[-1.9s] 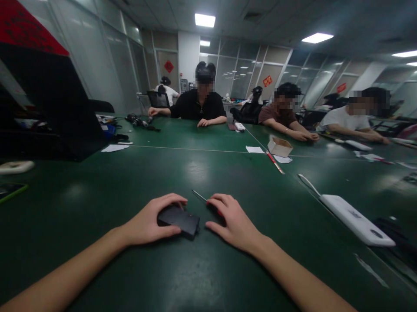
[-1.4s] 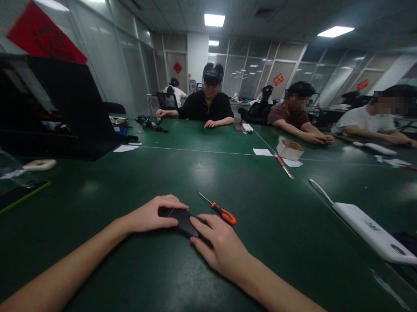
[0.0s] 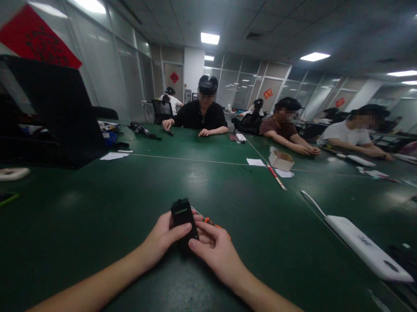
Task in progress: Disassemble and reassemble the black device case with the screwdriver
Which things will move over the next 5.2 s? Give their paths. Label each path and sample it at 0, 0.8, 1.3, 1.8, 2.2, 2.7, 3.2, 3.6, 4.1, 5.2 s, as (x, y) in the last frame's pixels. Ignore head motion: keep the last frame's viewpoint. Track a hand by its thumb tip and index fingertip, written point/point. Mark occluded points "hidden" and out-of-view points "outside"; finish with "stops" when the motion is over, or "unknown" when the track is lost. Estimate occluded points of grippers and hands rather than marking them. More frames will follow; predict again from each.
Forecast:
black device case: (184, 224) (190, 226) (188, 227) (181, 219) (175, 208) (171, 200) (172, 201) (171, 200) (170, 200) (176, 207)
orange and black screwdriver: (210, 223) (210, 223) (210, 223) (210, 223) (212, 228) (213, 232) (212, 232) (212, 226) (209, 228) (214, 242)
left hand: (189, 223)/(195, 212) (199, 260)/(207, 225) (206, 254)/(206, 225) (195, 243)/(197, 216) (188, 221)/(187, 208) (182, 214)/(180, 204) (181, 215)/(178, 211) (182, 214)/(177, 209) (181, 212)/(174, 208) (184, 220)/(178, 214)
right hand: (186, 242)/(185, 222) (191, 250)/(187, 235) (189, 245)/(184, 233) (188, 241)/(180, 230) (213, 239)/(214, 223) (221, 236)/(219, 232) (219, 234)/(216, 231) (219, 226)/(218, 227) (211, 228)/(206, 227) (206, 233)/(197, 233)

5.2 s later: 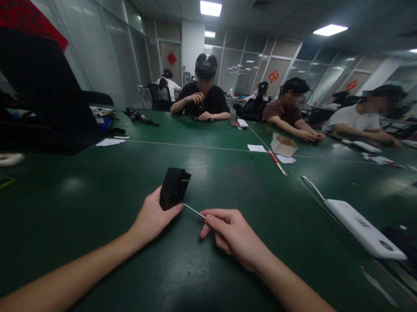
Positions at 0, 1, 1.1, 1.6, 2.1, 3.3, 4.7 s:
black device case: (175, 190) (175, 189) (173, 186) (178, 191) (181, 195) (182, 198) (185, 222)
orange and black screwdriver: (211, 222) (207, 220) (208, 218) (211, 215) (207, 217) (206, 218) (213, 210)
left hand: (183, 203)/(176, 197) (184, 204)/(177, 197) (183, 201)/(177, 196) (179, 192)/(186, 193) (183, 196)/(185, 183) (182, 196)/(185, 187) (196, 235)/(195, 211)
right hand: (205, 214)/(196, 214) (205, 229)/(196, 214) (205, 221)/(196, 211) (206, 213)/(199, 208) (203, 214)/(197, 208) (201, 219)/(195, 213) (207, 215)/(207, 213)

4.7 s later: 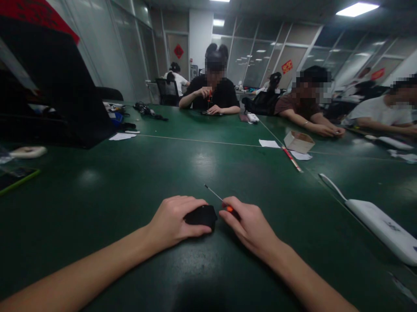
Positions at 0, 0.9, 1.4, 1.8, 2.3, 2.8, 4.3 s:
black device case: (197, 217) (194, 212) (196, 214) (197, 225) (198, 222) (198, 222) (208, 207)
orange and black screwdriver: (227, 206) (239, 208) (227, 209) (227, 212) (222, 218) (234, 201) (200, 227)
flat black case cover: hidden hidden hidden (198, 223) (200, 220) (165, 168) (207, 206)
left hand: (210, 231)/(208, 207) (206, 222)/(204, 204) (208, 227)/(207, 207) (195, 238)/(201, 211) (198, 235)/(202, 207) (157, 161)/(176, 170) (204, 209)/(208, 189)
right hand: (221, 211)/(220, 209) (238, 211)/(224, 204) (227, 210)/(215, 201) (226, 213)/(215, 204) (219, 218)/(208, 207) (234, 204)/(232, 198) (216, 222)/(225, 192)

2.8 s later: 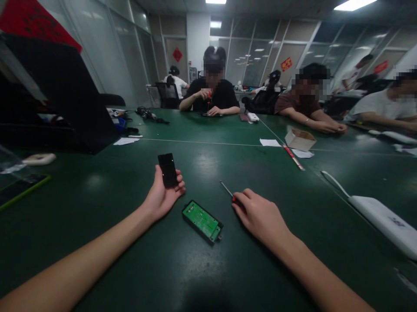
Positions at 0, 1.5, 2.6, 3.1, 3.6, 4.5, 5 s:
black device case: (202, 222) (211, 207) (213, 201) (209, 203) (206, 201) (203, 209) (191, 191)
orange and black screwdriver: (236, 200) (203, 225) stops
flat black case cover: (168, 171) (210, 205) hidden hidden hidden hidden hidden
left hand: (160, 164)/(179, 172) (207, 208)/(210, 189) (194, 188)/(203, 187) (208, 205)/(206, 191) (199, 197)/(204, 183) (204, 207)/(211, 193) (197, 192)/(204, 189)
right hand: (237, 203)/(234, 197) (219, 221)/(226, 191) (219, 210)/(223, 184) (221, 207)/(220, 190) (215, 212)/(214, 199) (211, 222)/(214, 215) (198, 234)/(202, 203)

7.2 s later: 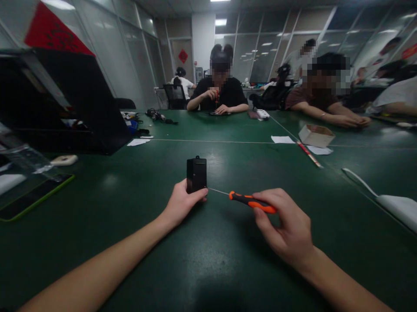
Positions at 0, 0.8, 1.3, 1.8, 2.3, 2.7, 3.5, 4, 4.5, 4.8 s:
black device case: (197, 176) (195, 178) (199, 180) (200, 180) stops
orange and black screwdriver: (241, 198) (244, 209) (245, 207) (245, 208) (244, 209) (244, 211) (246, 208) (239, 214) (245, 210) (243, 214)
right hand: (257, 209)/(253, 197) (239, 206)/(232, 209) (239, 206)/(230, 208) (238, 207)/(227, 209) (235, 208)/(225, 210) (234, 214)/(223, 214) (239, 207)/(228, 209) (240, 226)/(226, 209) (239, 205)/(229, 205) (237, 215)/(226, 208)

